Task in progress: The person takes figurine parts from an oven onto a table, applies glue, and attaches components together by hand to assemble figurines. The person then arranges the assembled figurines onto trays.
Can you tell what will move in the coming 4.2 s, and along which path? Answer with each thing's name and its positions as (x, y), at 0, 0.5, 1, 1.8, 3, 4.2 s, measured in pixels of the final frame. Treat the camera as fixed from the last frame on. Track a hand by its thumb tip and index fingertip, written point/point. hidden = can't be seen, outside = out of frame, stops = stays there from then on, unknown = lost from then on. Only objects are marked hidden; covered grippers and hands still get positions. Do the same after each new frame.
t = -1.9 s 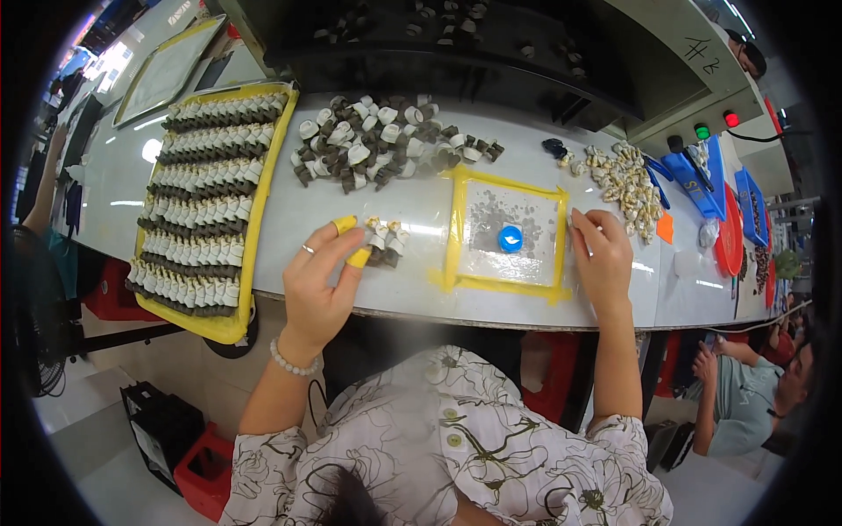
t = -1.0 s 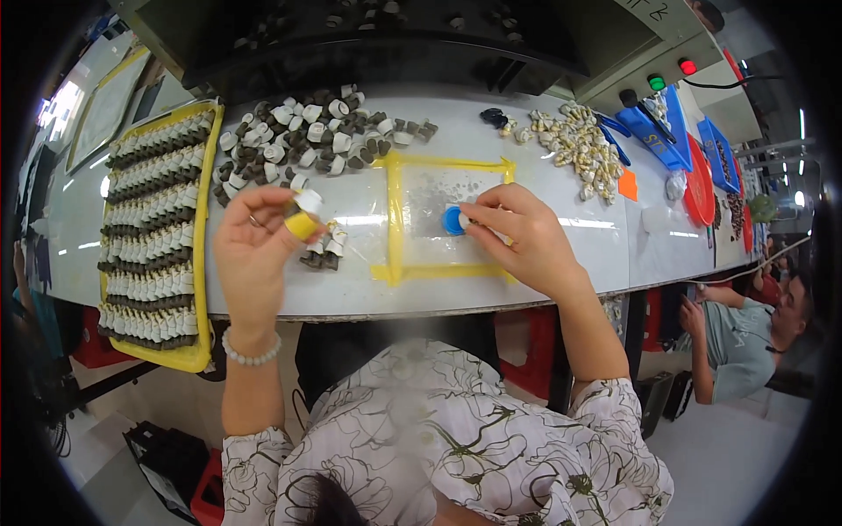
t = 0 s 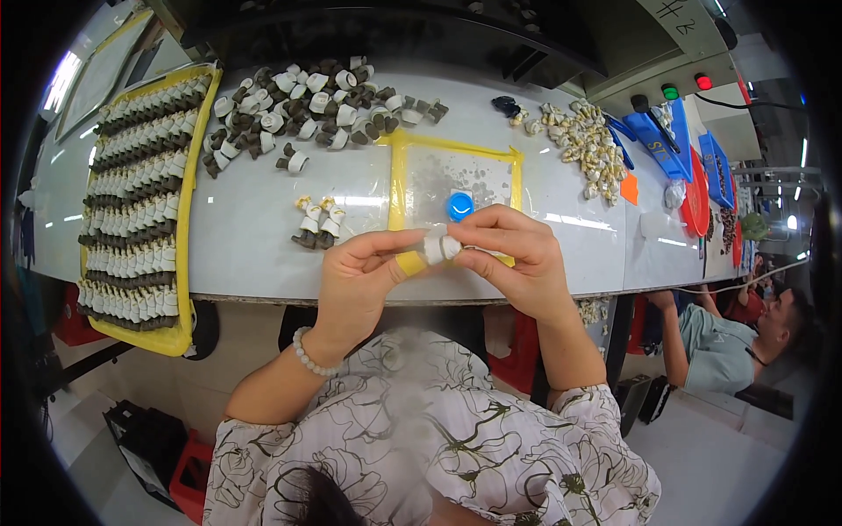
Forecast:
white and brown figurine legs: (430, 246) (413, 250) (294, 222) (297, 228) stops
white and gold figurine torso: (450, 246) (433, 247) (298, 203) (304, 208) stops
white and brown figurine legs: (292, 160) (292, 160) (292, 160) (281, 153) (434, 251) (275, 223)
white and gold figurine torso: hidden hidden (592, 195) (487, 211) (454, 247) (282, 203)
left hand: (410, 257)/(418, 231) (380, 258)/(384, 231) (282, 249)/(285, 222) (273, 172)/(283, 138) (415, 256)/(420, 232) (262, 245)/(264, 220)
right hand: (460, 258)/(451, 229) (482, 245)/(476, 218) (583, 201)/(584, 188) (495, 223)/(497, 203) (457, 263)/(453, 235) (596, 185)/(594, 173)

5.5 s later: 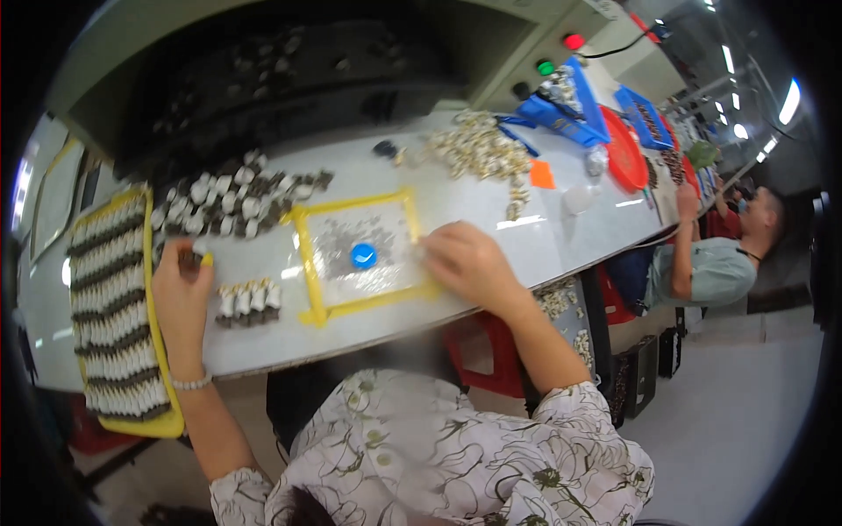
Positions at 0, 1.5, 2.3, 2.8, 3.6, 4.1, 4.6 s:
yellow tray full of figurines: (116, 313) (116, 313) (116, 313) (116, 313) (117, 326) (92, 365) (56, 337)
white and brown figurine legs: (195, 254) (347, 309) (199, 320) (218, 313) hidden hidden hidden
white and gold figurine torso: (421, 250) (360, 301) (200, 303) (213, 297) hidden hidden hidden
left hand: (198, 267)/(188, 249) (336, 322)/(335, 299) (208, 336)/(196, 317) (221, 337)/(212, 312) (141, 414)/(144, 391) (120, 447)/(119, 430) (71, 412)/(72, 400)
right hand: (428, 261)/(422, 245) (370, 310)/(353, 289) (390, 302)/(376, 277) (404, 289)/(391, 275) (410, 279)/(398, 271) stops

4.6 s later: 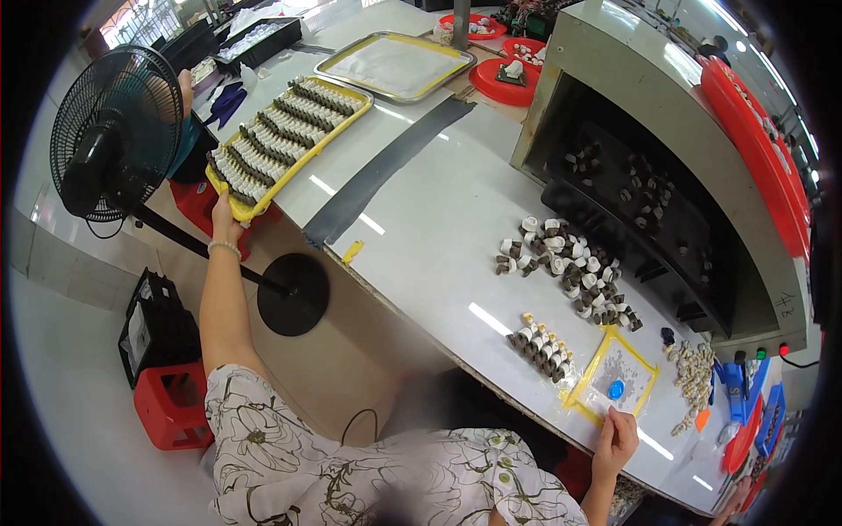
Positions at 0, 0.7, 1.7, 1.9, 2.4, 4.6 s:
metal tray with yellow tape: (395, 66) (393, 64) (363, 224) (386, 221) (389, 209) (424, 226)
left hand: (225, 184)/(237, 181) (392, 87)/(397, 99) (237, 244)/(246, 226) (273, 249)/(278, 238) (279, 214)/(279, 205) (532, 367)/(556, 334)

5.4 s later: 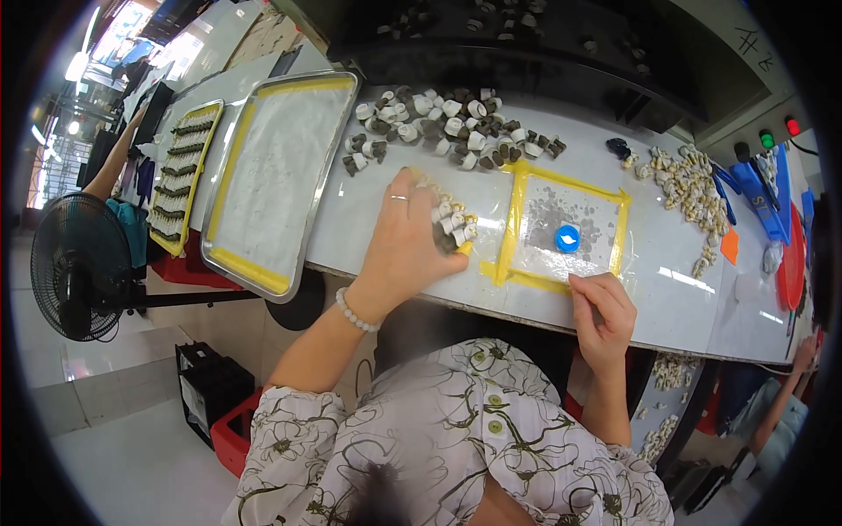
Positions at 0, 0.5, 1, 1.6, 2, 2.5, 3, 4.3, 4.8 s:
row of assembled figurines: (443, 216) (441, 211) (395, 175) (325, 91) stops
white and brown figurine legs: hidden hidden hidden hidden hidden hidden (425, 201) (453, 240) (527, 256)
white and gold figurine torso: hidden hidden hidden hidden hidden hidden (677, 200) (576, 241) (571, 239)
left hand: (454, 250)/(431, 195) (450, 248)/(430, 197) (411, 216)/(382, 167) (345, 97)/(316, 92) (352, 119)/(335, 96) (398, 159)/(381, 121) (412, 233)/(408, 181) (466, 258)/(458, 230) (518, 264)/(527, 238)

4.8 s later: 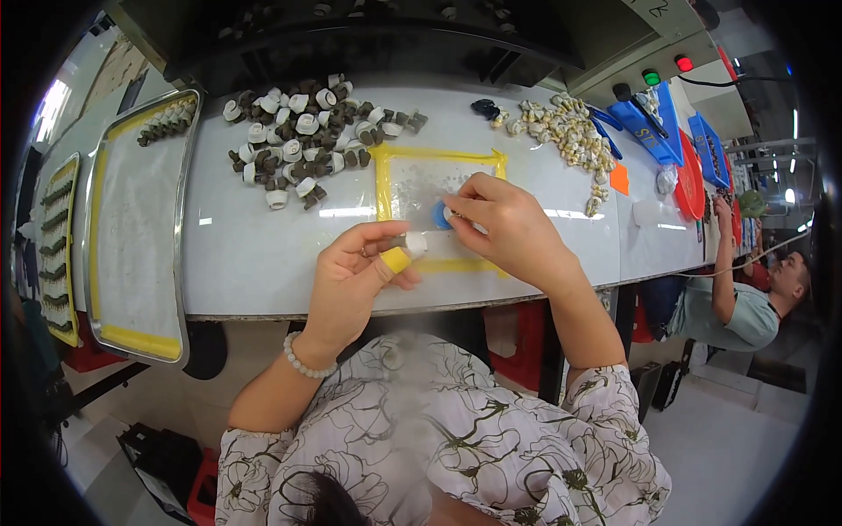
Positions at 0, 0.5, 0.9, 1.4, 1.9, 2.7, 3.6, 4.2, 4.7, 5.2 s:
white and brown figurine legs: (408, 245) (415, 243) (420, 252) (349, 262) (304, 263) stops
white and gold figurine torso: (450, 213) (451, 230) (437, 250) (366, 250) (314, 242) stops
white and brown figurine legs: (276, 196) (276, 196) (276, 196) (276, 196) (276, 196) (265, 221) (413, 258) (416, 267) (409, 275) (283, 252)
white and gold figurine torso: hidden hidden hidden hidden (557, 198) (454, 215) (454, 238) (433, 266) (425, 271) (290, 232)
left hand: (400, 255)/(403, 225) (398, 253)/(402, 230) (402, 257)/(407, 238) (344, 279)/(343, 257) (280, 244)/(265, 217) (259, 231)/(256, 204) (409, 275)/(407, 236) (405, 286)/(403, 255) (384, 287)/(383, 253) (272, 267)/(271, 248)
right hand: (459, 221)/(450, 204) (459, 241)/(448, 213) (443, 258)/(433, 228) (520, 224)/(521, 208) (559, 207)/(564, 192) (470, 222)/(458, 210) (465, 254)/(452, 222) (439, 279)/(426, 249) (465, 265)/(449, 235) (584, 200)/(586, 191)

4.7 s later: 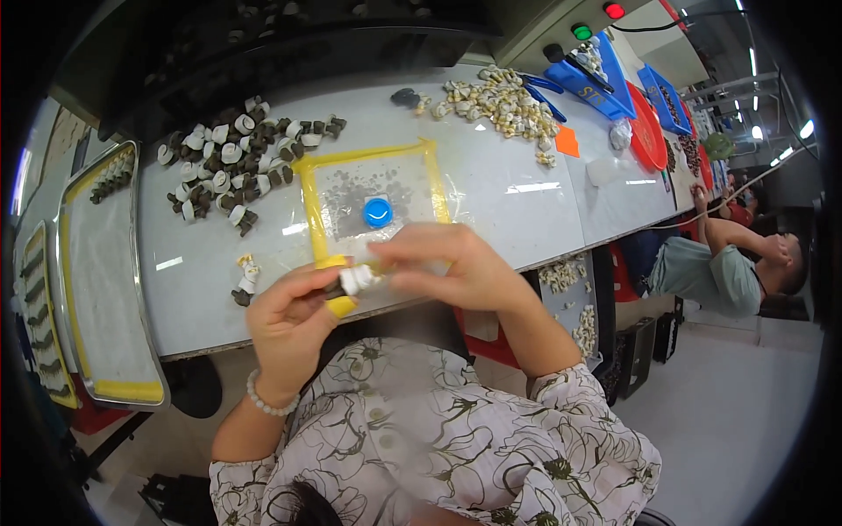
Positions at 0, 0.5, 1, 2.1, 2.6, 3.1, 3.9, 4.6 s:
white and brown figurine legs: (346, 283) (232, 282) hidden hidden (238, 286) stops
white and gold figurine torso: (366, 275) (237, 261) (243, 264) stops
white and brown figurine legs: (242, 218) (242, 218) (242, 218) (235, 217) (353, 264) (359, 266) (361, 265) (363, 259)
white and gold figurine torso: hidden (531, 164) (485, 178) (461, 204) (445, 220) (445, 222) (390, 212) (397, 234)
left hand: (331, 299)/(321, 266) (229, 298)/(222, 280) (270, 298)/(236, 262) (241, 242)/(236, 201) (336, 274)/(352, 243) (335, 272)/(352, 242) (341, 273)/(350, 248) (347, 273)/(351, 244)
right hand: (407, 261)/(385, 234) (533, 170)/(534, 160) (487, 178)/(496, 159) (466, 214)/(461, 194) (454, 228)/(449, 211) (447, 234)/(451, 207) (402, 218)/(389, 201) (407, 245)/(390, 218)

